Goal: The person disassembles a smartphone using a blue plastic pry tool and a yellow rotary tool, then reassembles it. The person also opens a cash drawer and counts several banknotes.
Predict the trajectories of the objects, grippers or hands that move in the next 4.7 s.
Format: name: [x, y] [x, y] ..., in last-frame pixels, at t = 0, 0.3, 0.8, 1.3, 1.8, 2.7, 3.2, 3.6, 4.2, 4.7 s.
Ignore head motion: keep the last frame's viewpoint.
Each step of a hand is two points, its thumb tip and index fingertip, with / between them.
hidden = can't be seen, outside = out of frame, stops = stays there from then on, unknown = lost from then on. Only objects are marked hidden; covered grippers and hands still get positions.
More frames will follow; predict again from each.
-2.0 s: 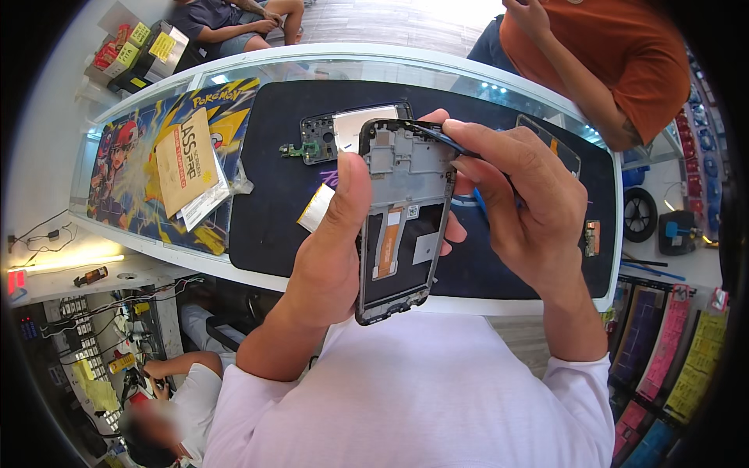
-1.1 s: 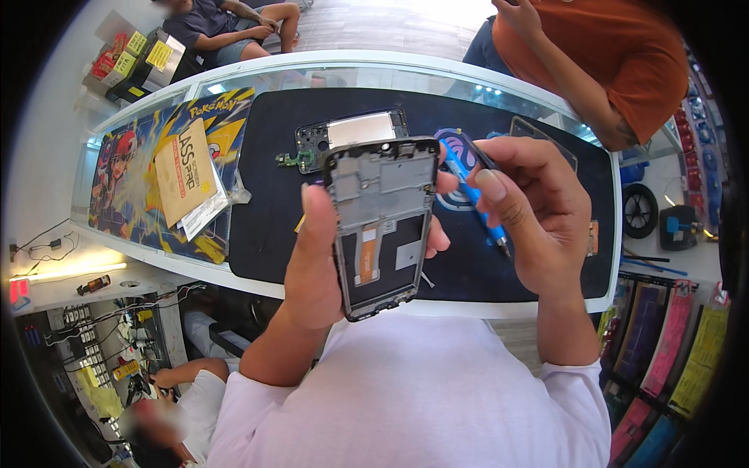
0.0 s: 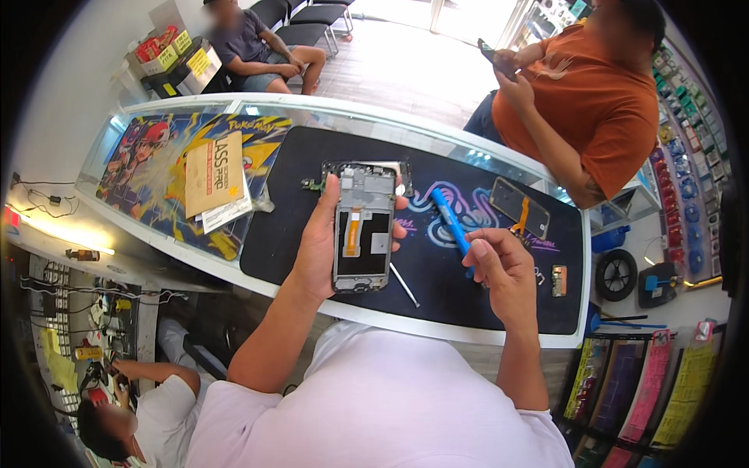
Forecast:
gray and black phone frame: [364, 227] [381, 243] [404, 254] [406, 238] [402, 233] [391, 244] [389, 241] [388, 239] [414, 240] [418, 239]
black tweezers: [483, 243] [498, 252] [496, 224] [496, 210] [489, 230] [487, 233] [456, 237] [437, 254] hidden hidden
left hand: [327, 173]/[395, 179] [337, 187]/[415, 197] [350, 194]/[436, 209] [357, 182]/[437, 200] [361, 175]/[432, 197] [359, 180]/[424, 183] [369, 185]/[419, 181] [369, 184]/[422, 181] [421, 225]/[439, 223] [428, 228]/[442, 224]
right hand: [475, 244]/[466, 238] [468, 245]/[467, 233] [468, 229]/[463, 210] [489, 213]/[474, 193] [470, 235]/[463, 220] [470, 235]/[457, 222] [452, 245]/[449, 228] [435, 263]/[439, 245] [466, 239]/[457, 233] [467, 241]/[460, 237]

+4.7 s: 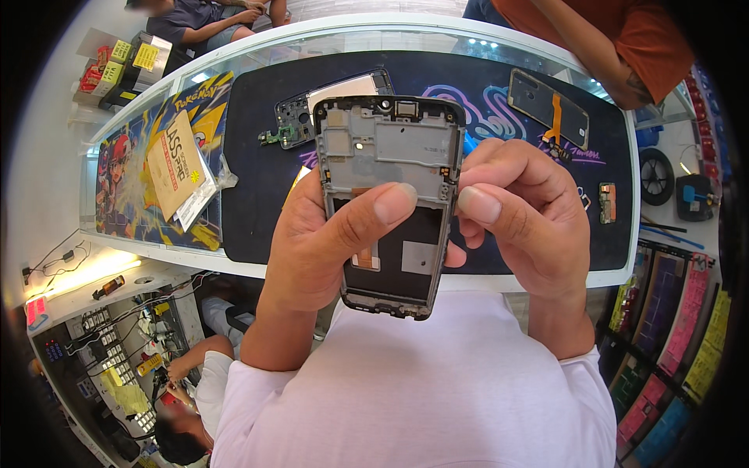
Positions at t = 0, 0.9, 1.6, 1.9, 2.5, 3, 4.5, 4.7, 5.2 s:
gray and black phone frame: [391, 205] [392, 206] [395, 209] [395, 206] [394, 201] [393, 202] [390, 205] [391, 203] [401, 190]
left hand: [398, 190]/[432, 165] [390, 169]/[439, 161] [374, 151]/[430, 128] [377, 150]/[426, 126] [385, 165]/[433, 131] [385, 168]/[432, 131] [415, 196]/[429, 167] [421, 213]/[426, 169] [423, 214]/[425, 167]
right hand: [478, 193]/[464, 186] [467, 184]/[454, 179] [468, 202]/[460, 198] [464, 201]/[459, 204] [474, 202]/[463, 203] [477, 203]/[462, 202] [482, 202]/[462, 182] [482, 202]/[464, 185] [476, 194]/[466, 175]

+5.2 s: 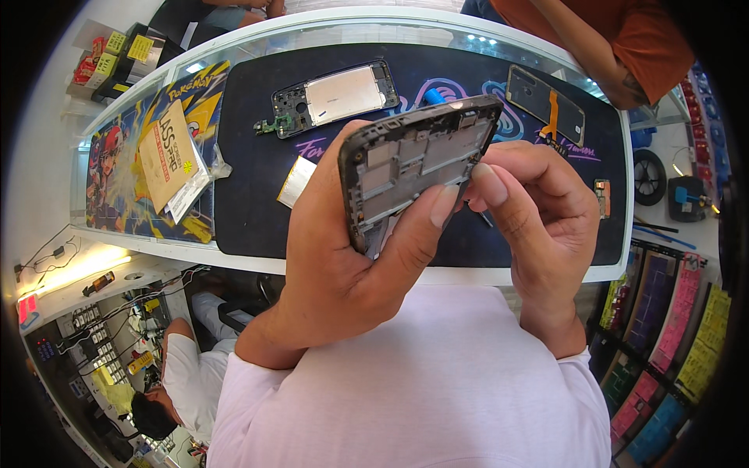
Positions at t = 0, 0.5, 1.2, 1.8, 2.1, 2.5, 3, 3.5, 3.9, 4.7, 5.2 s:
gray and black phone frame: [407, 175] [394, 188] [307, 193] [301, 211] [259, 229] [272, 210] [274, 195] [285, 187] [191, 290] outside outside
left hand: [430, 199]/[431, 153] [406, 156]/[431, 147] [278, 167]/[310, 148] [272, 193]/[299, 175] [237, 214]/[256, 192] [256, 194]/[278, 177] [253, 178]/[267, 155] [263, 175]/[276, 151] [165, 291]/[169, 258] outside outside
right hand: [482, 182]/[471, 163] [494, 179]/[465, 158] [617, 196]/[614, 188] [514, 202]/[512, 191] [596, 199]/[596, 193] [559, 225]/[560, 213] [543, 155]/[539, 141] [414, 157]/[421, 151] [271, 243]/[283, 218] [311, 458]/[304, 455] outside

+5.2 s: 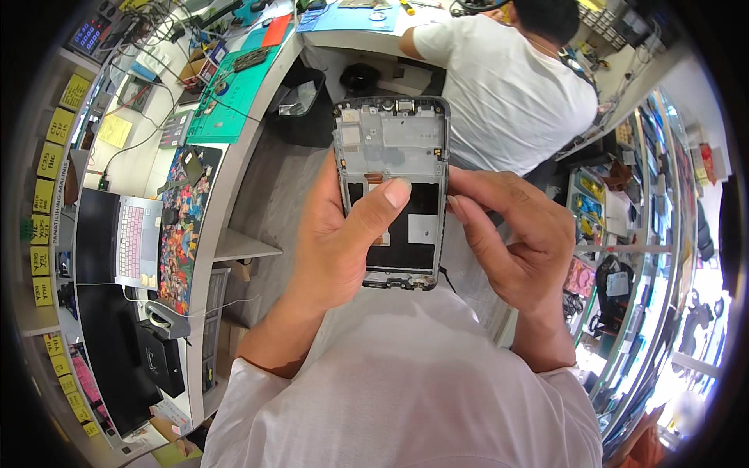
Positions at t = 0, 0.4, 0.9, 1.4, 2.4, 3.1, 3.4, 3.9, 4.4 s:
gray and black phone frame: [394, 191] [321, 138] [550, 237] [644, 368] [660, 394] [656, 404] [654, 403] [662, 402] [662, 398]
left hand: [398, 178]/[395, 145] [327, 129]/[333, 101] [568, 225]/[562, 195] [658, 366]/[652, 350] [668, 390]/[658, 399] [663, 400]/[654, 406] [661, 401]/[654, 402] [664, 405]/[663, 397] [667, 398]/[663, 395]
right hand: [455, 205]/[452, 172] [391, 148]/[385, 121] [588, 246]/[604, 236] [644, 380]/[655, 380] [659, 410]/[661, 407] [649, 425]/[650, 421] [637, 418]/[641, 416] [640, 411]/[641, 409] [647, 412]/[645, 411]

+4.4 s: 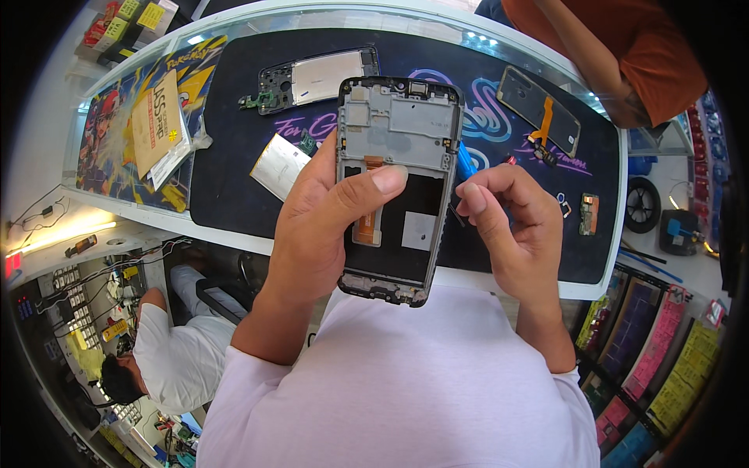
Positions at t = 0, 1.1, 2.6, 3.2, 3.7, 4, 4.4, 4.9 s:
gray and black phone frame: [396, 187] [402, 185] [215, 360] outside outside outside outside outside
left hand: [388, 172]/[400, 127] [364, 138]/[415, 133] [189, 363]/[195, 322] outside outside outside outside outside
right hand: [469, 192]/[464, 197] [456, 204]/[446, 151] [320, 339]/[319, 326] [267, 452]/[274, 447] outside/[214, 463] [182, 433]/[181, 426] [162, 387]/[159, 381] [163, 397]/[160, 389]

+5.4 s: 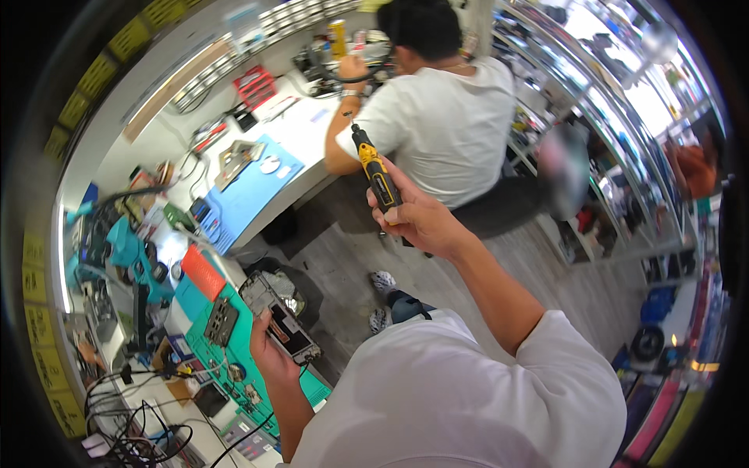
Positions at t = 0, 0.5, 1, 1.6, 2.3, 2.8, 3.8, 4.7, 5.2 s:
gray and black phone frame: [279, 319] [558, 245] [647, 257] [664, 203] [666, 179] [663, 161] [659, 150] [662, 153] [664, 155]
yellow and black rotary tool: [376, 170] [594, 284] [636, 283] [659, 233] [668, 209] [669, 195] stops
left hand: [262, 311]/[273, 301] [572, 223]/[564, 221] [660, 246]/[648, 242] [672, 197]/[664, 199] [672, 174]/[664, 172] [668, 154]/[659, 152] [663, 144]/[656, 144] [666, 147]/[660, 147] [668, 149]/[662, 149]
right hand: [391, 222]/[375, 162] [583, 284]/[583, 284] [633, 283]/[635, 284] [657, 230]/[659, 233] [666, 206]/[667, 210] [666, 188]/[666, 193] [668, 197]/[665, 187] [670, 197]/[665, 190] [674, 195]/[669, 191]

